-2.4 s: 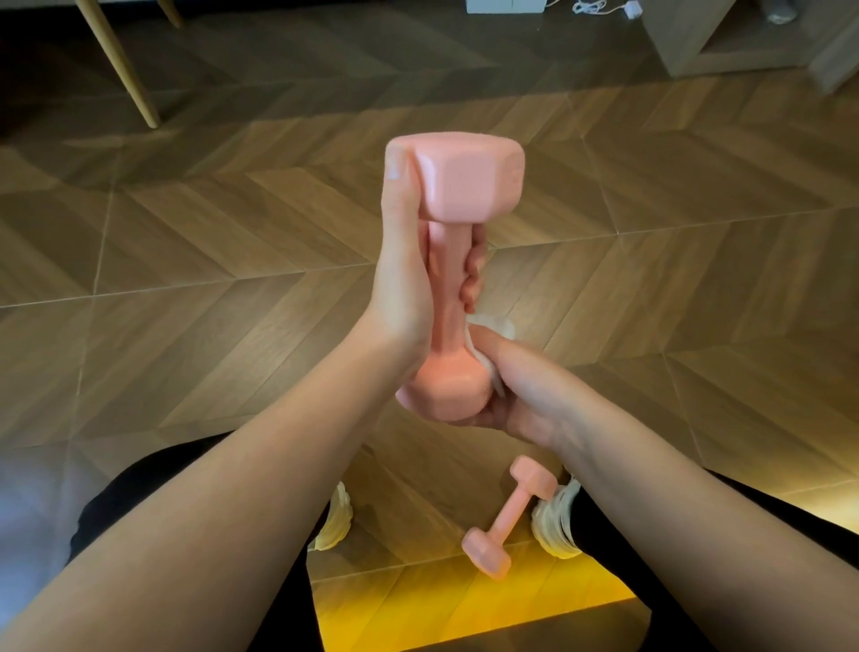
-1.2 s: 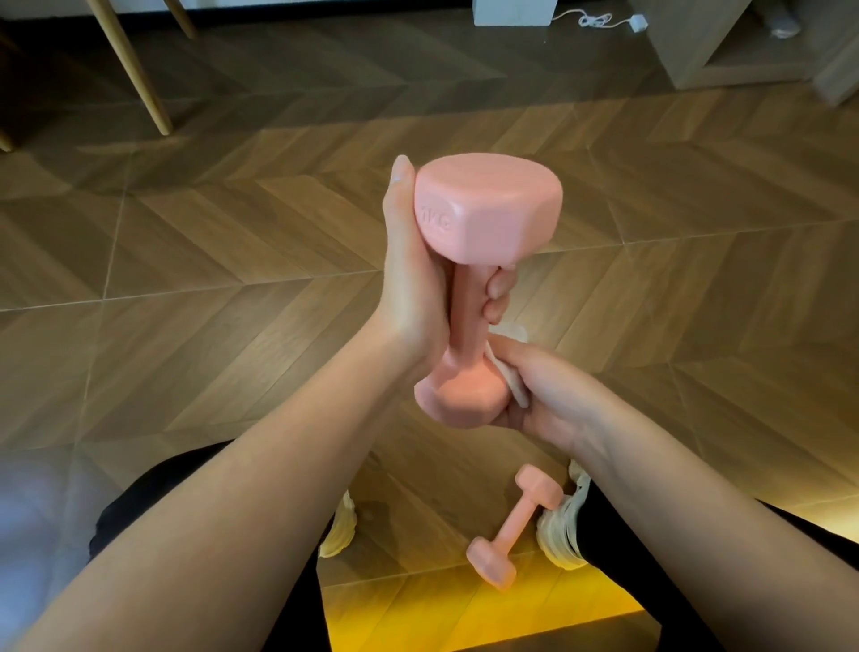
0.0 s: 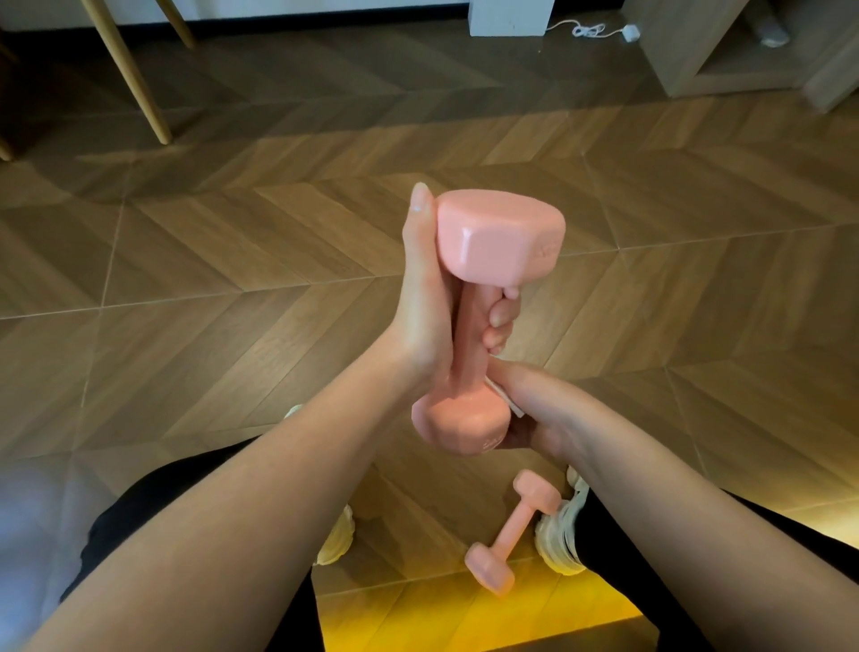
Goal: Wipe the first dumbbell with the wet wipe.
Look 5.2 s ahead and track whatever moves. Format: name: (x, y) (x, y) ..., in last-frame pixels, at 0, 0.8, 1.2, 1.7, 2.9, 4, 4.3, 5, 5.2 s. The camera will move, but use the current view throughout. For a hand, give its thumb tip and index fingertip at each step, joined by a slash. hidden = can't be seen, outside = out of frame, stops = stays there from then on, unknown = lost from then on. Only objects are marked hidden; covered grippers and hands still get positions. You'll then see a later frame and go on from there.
pink dumbbell: (474, 329) (478, 321) (459, 313) (469, 319) (446, 291) (473, 312) (521, 265) (577, 263) (577, 257)
white wet wipe: (503, 395) (495, 365) (491, 371) (490, 372) (474, 347) (473, 354) (504, 313) (601, 228) (598, 227)
left hand: (421, 192)/(512, 302) (446, 189)/(534, 283) (409, 178)/(507, 269) (410, 179)/(501, 289) (388, 157)/(474, 252) (452, 194)/(506, 248) (450, 238)/(478, 287) (518, 289)/(524, 308) (532, 296)/(489, 264)
right hand: (457, 363)/(450, 387) (455, 352)/(452, 372) (475, 371)/(446, 366) (461, 357)/(444, 372) (468, 345)/(465, 329) (445, 349)/(444, 360) (481, 302)/(465, 319) (615, 203)/(607, 195) (624, 202)/(605, 185)

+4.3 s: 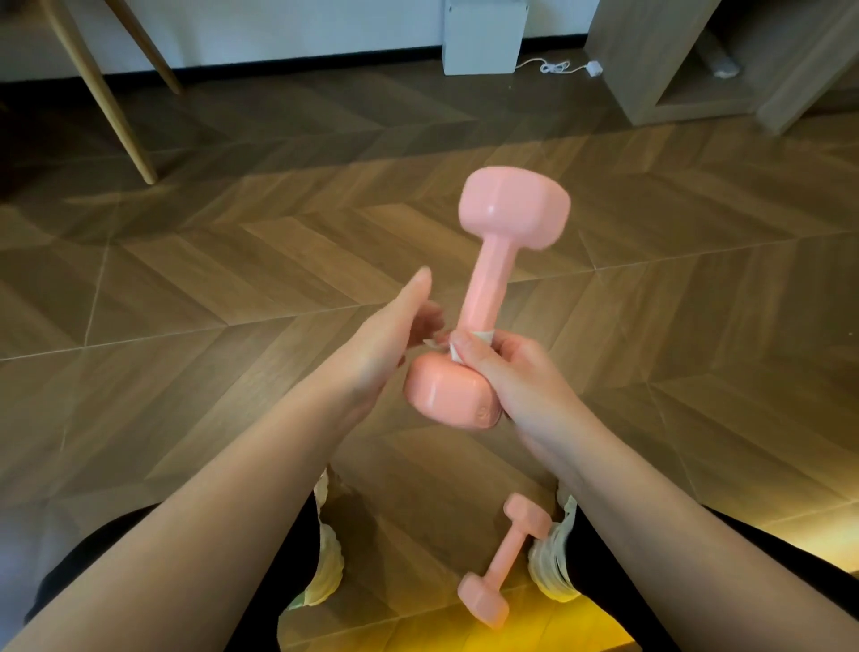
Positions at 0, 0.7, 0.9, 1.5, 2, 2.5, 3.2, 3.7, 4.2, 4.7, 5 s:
pink dumbbell: (486, 296) (538, 292) (537, 286) (551, 291) (554, 291) (553, 288) (557, 274) (563, 269) (546, 266) stops
white wet wipe: (472, 341) (558, 259) (556, 258) (587, 280) (589, 269) (585, 273) (548, 279) (537, 279) (514, 284) (520, 277) (532, 267)
left hand: (419, 272)/(451, 316) (483, 319)/(493, 335) (497, 325)/(458, 295) (521, 344)/(479, 278) (503, 305)/(487, 292) (506, 367)/(485, 263) (515, 353)/(472, 263) (504, 295)/(480, 275) (493, 349)/(458, 255) (495, 329)/(470, 253) (478, 270)/(477, 272)
right hand: (450, 333)/(436, 349) (569, 235)/(560, 229) (577, 234)/(558, 220) (591, 245)/(579, 245) (596, 237)/(588, 241) (589, 240)/(585, 247) (543, 253)/(529, 256) (522, 268)/(520, 255) (503, 271)/(508, 251) (503, 269)/(503, 251) (502, 267)/(497, 252)

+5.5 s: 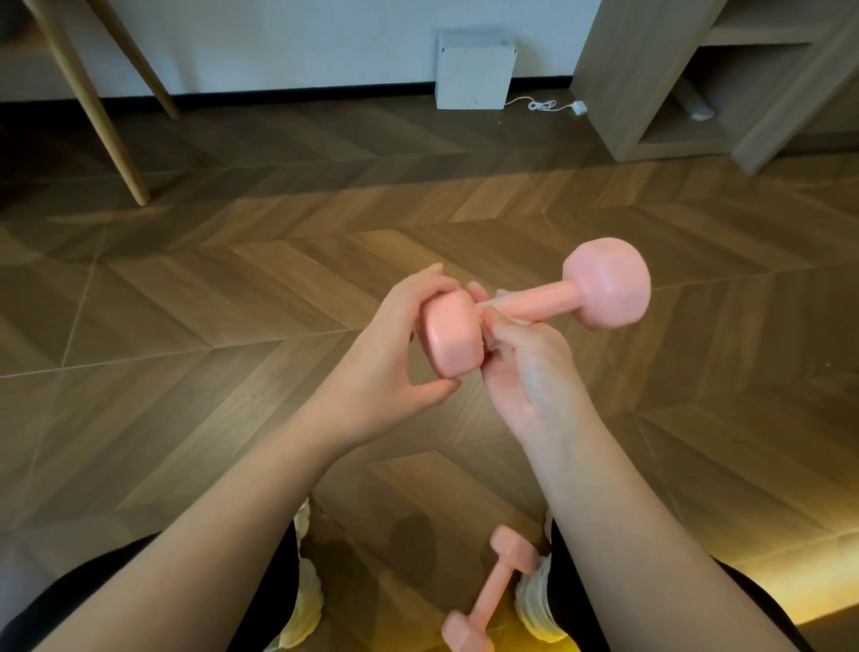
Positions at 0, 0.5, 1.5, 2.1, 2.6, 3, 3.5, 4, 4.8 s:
pink dumbbell: (529, 305) (508, 285) (533, 298) (544, 283) (531, 309) (538, 292) (526, 279) (542, 307) (540, 301)
white wet wipe: (497, 309) (486, 307) (506, 306) (517, 280) (566, 282) (527, 297) (503, 292) (562, 297) (518, 304)
left hand: (468, 387)/(454, 288) (434, 310)/(439, 312) (470, 374)/(451, 279) (473, 350)/(447, 274) (464, 355)/(457, 303) (457, 340)/(456, 314) (450, 319)/(465, 312) (486, 377)/(461, 282) (467, 371)/(476, 304)
right hand: (475, 316)/(485, 291) (469, 318)/(456, 290) (481, 302)/(489, 283) (502, 281)/(501, 260) (558, 263)/(557, 261) (514, 275)/(527, 259) (475, 294)/(465, 290) (566, 256)/(570, 259) (482, 295)/(475, 294)

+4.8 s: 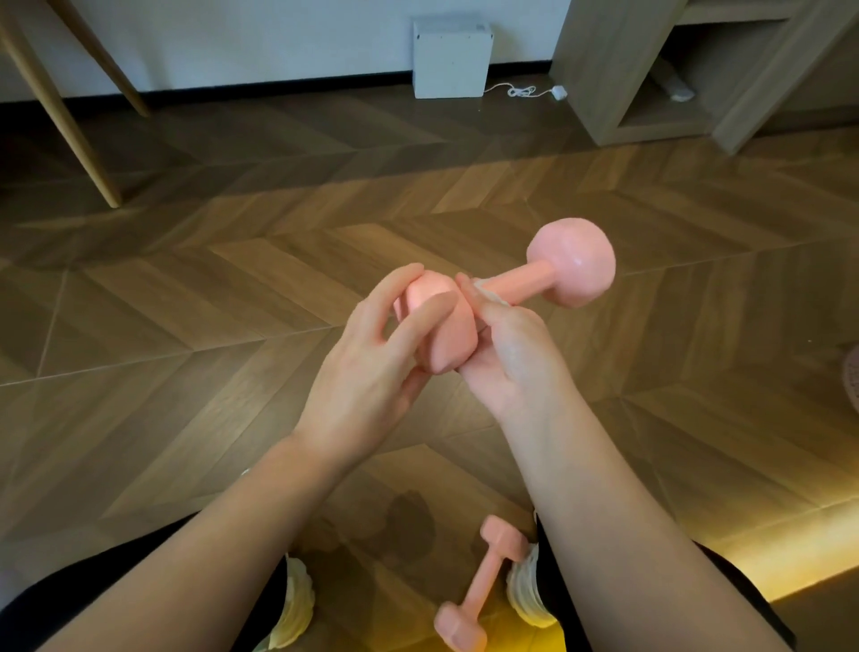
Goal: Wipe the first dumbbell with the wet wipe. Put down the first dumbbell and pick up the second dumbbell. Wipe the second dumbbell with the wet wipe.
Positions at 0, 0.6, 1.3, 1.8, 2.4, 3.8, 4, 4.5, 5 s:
pink dumbbell: (509, 288) (489, 311) (349, 357) (369, 312) (373, 315) (364, 329) stops
pink dumbbell: (483, 582) (483, 582) (483, 582) (483, 582) (483, 582) (485, 583) (473, 574) (415, 403) (380, 378)
white wet wipe: (487, 292) (524, 293) (454, 339) (461, 377) (448, 386) (494, 469) (489, 469) (492, 325) (483, 286)
left hand: (439, 362)/(441, 293) (413, 345)/(431, 346) (437, 378)/(431, 385) (378, 391)/(365, 399) (381, 388)/(365, 395) (499, 566)/(487, 564) (490, 539)/(482, 548) (463, 367)/(444, 382) (448, 342)/(430, 350)
right hand: (451, 284)/(444, 283) (522, 260)/(514, 258) (466, 329)/(442, 324) (466, 372)/(464, 371) (452, 380)/(453, 378) (497, 458)/(496, 456) (492, 460)/(492, 459) (488, 327)/(487, 345) (492, 300)/(456, 276)

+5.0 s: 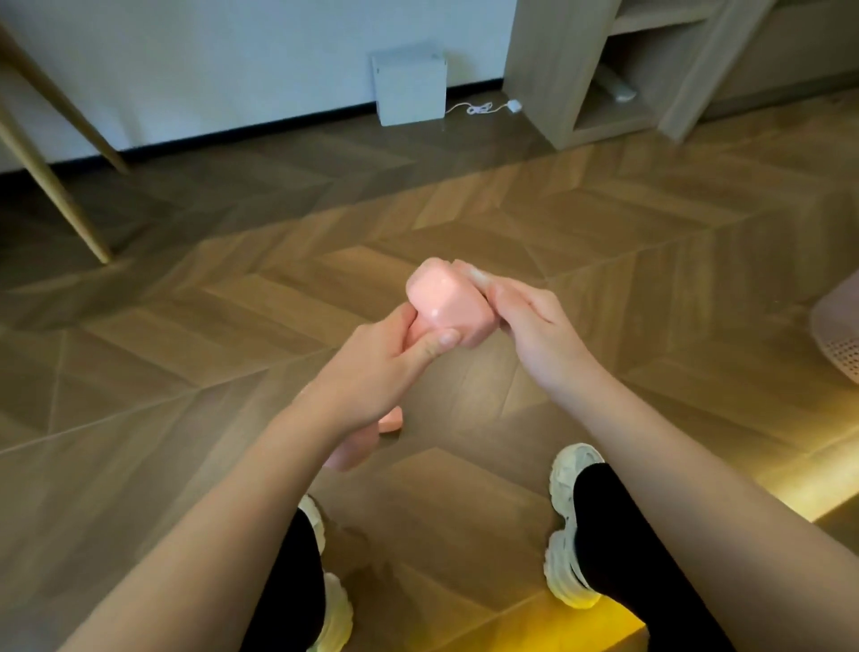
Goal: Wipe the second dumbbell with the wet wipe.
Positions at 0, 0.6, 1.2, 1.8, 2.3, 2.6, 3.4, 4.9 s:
pink dumbbell: (400, 366) (390, 368) (388, 359) (398, 363) (398, 382) (407, 375) (407, 359) (336, 314)
white wet wipe: (476, 277) (445, 278) (476, 295) (481, 299) (454, 304) (467, 303) hidden (425, 342)
left hand: (454, 326)/(439, 339) (464, 350)/(438, 340) (454, 336)/(432, 333) (458, 345)/(441, 341) (470, 345)/(444, 349) (443, 304)/(438, 344) (457, 379)/(419, 346) (338, 268)/(322, 297)
right hand: (485, 288)/(452, 271) (465, 284)/(429, 273) (483, 303)/(445, 308) (491, 305)/(453, 290) (476, 306)/(440, 293) (480, 312)/(450, 334) (452, 336)/(452, 344) (410, 336)/(399, 322)

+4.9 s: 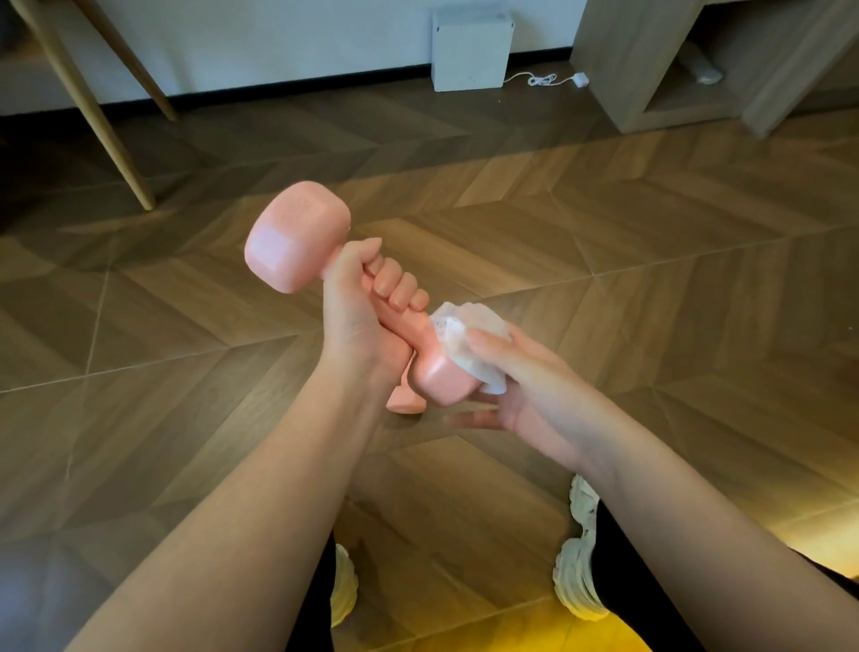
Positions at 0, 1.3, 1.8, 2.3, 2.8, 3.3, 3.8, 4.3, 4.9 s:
white wet wipe: (472, 343) (476, 324) (466, 324) (476, 333) (487, 325) (490, 329) (498, 326) stops
left hand: (385, 249)/(366, 281) (369, 238)/(351, 273) (360, 242)/(354, 275) (379, 247)/(366, 275) (374, 243)/(371, 276) (370, 237)/(367, 271) (375, 240)/(375, 270) (364, 235)/(357, 268) (372, 230)/(363, 270)
right hand: (459, 337)/(444, 315) (444, 305)/(438, 300) (445, 308)/(450, 296) (453, 302)/(428, 317) (464, 311)/(455, 302) (467, 318)/(445, 307) (470, 306)/(448, 322) (467, 303)/(437, 309) (468, 312)/(437, 314)

